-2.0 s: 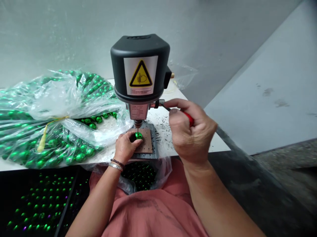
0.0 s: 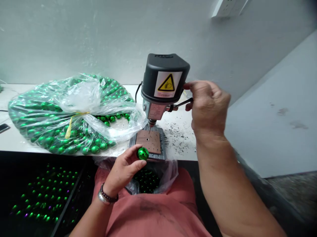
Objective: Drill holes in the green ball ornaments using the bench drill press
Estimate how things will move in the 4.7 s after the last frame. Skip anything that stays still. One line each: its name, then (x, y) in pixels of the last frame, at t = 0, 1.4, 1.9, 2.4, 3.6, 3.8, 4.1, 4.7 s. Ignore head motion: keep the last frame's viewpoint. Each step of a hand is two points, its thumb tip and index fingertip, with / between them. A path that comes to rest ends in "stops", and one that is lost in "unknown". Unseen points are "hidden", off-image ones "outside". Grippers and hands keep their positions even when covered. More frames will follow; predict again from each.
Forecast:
drill press feed lever with red handle: (191, 100) (196, 101) (195, 101) (194, 103) (196, 103) (196, 103) (196, 103) (199, 104)
clear plastic bag of green ornaments: (78, 115) (84, 114) (82, 110) hidden (81, 111) stops
green ball ornament: hidden hidden hidden hidden (128, 117) (124, 115) (130, 124) (144, 135)
left hand: (145, 161)/(142, 146) (71, 124)/(62, 121) (73, 123)/(69, 121) unknown
right hand: (194, 83)/(184, 90) (196, 89)/(184, 90) (195, 90)/(185, 93) (193, 93)/(185, 94) (194, 94)/(185, 98) (194, 94)/(185, 97) (195, 93)/(185, 96) (197, 94)/(188, 98)

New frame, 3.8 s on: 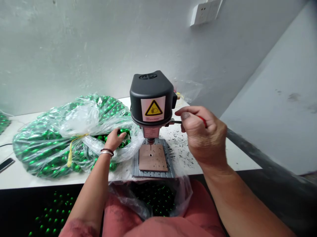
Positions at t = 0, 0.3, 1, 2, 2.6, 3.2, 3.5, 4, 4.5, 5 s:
drill press feed lever with red handle: (189, 122) (189, 123) (192, 123) (188, 128) (184, 135) (184, 137) (184, 138) (181, 136) (182, 121) (182, 126)
green ball ornament: (122, 132) (128, 146) (146, 152) (150, 153) (151, 153) (152, 153) (151, 154) (151, 154) (150, 170) (160, 190)
green ball ornament: hidden (123, 158) hidden hidden hidden hidden hidden hidden (140, 174) (146, 197)
left hand: (125, 133)/(123, 131) (124, 147)/(129, 143) (150, 156)/(146, 147) (152, 156)/(150, 150) (154, 157)/(150, 150) (154, 157)/(150, 150) (154, 157)/(150, 151) (153, 158)/(151, 150) (151, 176)/(147, 165) (159, 201)/(156, 181)
right hand: (183, 113)/(176, 116) (185, 112)/(176, 116) (187, 114)/(179, 118) (191, 118)/(179, 127) (192, 124)/(180, 141) (184, 133)/(175, 137) (184, 139)/(175, 134) (186, 136)/(176, 133) (187, 104)/(175, 113) (189, 109)/(178, 122)

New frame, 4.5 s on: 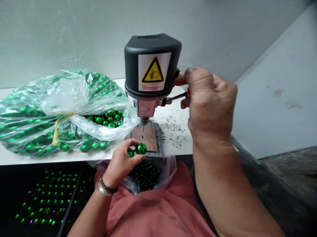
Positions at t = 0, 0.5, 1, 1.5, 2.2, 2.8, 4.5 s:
drill press feed lever with red handle: (182, 95) (182, 100) (183, 100) (187, 99) (193, 98) (192, 100) (181, 92)
green ball ornament: (141, 149) (149, 166) hidden hidden hidden hidden hidden
green ball ornament: (130, 153) (135, 172) (132, 159) (138, 139) (139, 133) (144, 135) hidden
left hand: (141, 154)/(138, 145) (148, 175)/(146, 159) (137, 160)/(135, 153) (142, 141)/(140, 135) (143, 135)/(141, 131) (146, 138)/(144, 129) (116, 123)/(118, 120)
right hand: (192, 71)/(176, 85) (194, 76)/(178, 95) (194, 78)/(177, 96) (193, 78)/(181, 100) (198, 76)/(183, 98) (197, 81)/(179, 96) (190, 66)/(173, 77)

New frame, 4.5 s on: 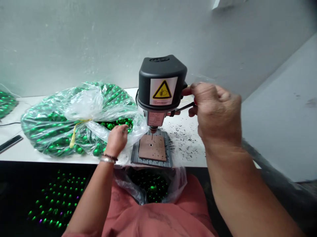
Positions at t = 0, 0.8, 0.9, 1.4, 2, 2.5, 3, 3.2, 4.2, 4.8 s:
drill press feed lever with red handle: (189, 106) (196, 106) (195, 106) (195, 108) (194, 109) (205, 110) (205, 111) (202, 114) (193, 127) (193, 126)
green ball ornament: hidden (126, 129) (126, 128) (121, 141) (145, 146) (148, 142) (152, 142) stops
left hand: (127, 130)/(128, 127) (127, 132)/(125, 126) (127, 131)/(125, 125) (116, 139)/(124, 137) (148, 148)/(147, 145) (150, 146)/(149, 138) (156, 146)/(154, 140) (154, 146)/(153, 143) stops
right hand: (196, 84)/(181, 93) (197, 88)/(184, 99) (196, 88)/(183, 99) unknown

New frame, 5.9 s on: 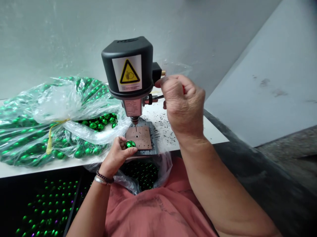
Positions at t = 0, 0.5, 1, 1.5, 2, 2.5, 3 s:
green ball ornament: (130, 145) (130, 138) (134, 135) (136, 134) stops
left hand: (136, 147)/(128, 141) (133, 140)/(130, 130) (138, 139)/(135, 131) stops
right hand: (166, 77)/(157, 90) (166, 78)/(158, 91) (166, 80)/(159, 91) (166, 81)/(158, 91) (166, 84)/(158, 93) (166, 84)/(158, 94) (163, 91)/(157, 97)

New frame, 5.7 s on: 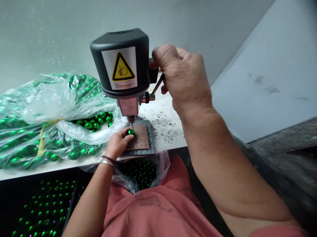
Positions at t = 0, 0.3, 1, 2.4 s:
drill press feed lever with red handle: hidden (161, 81) (165, 89) (162, 110)

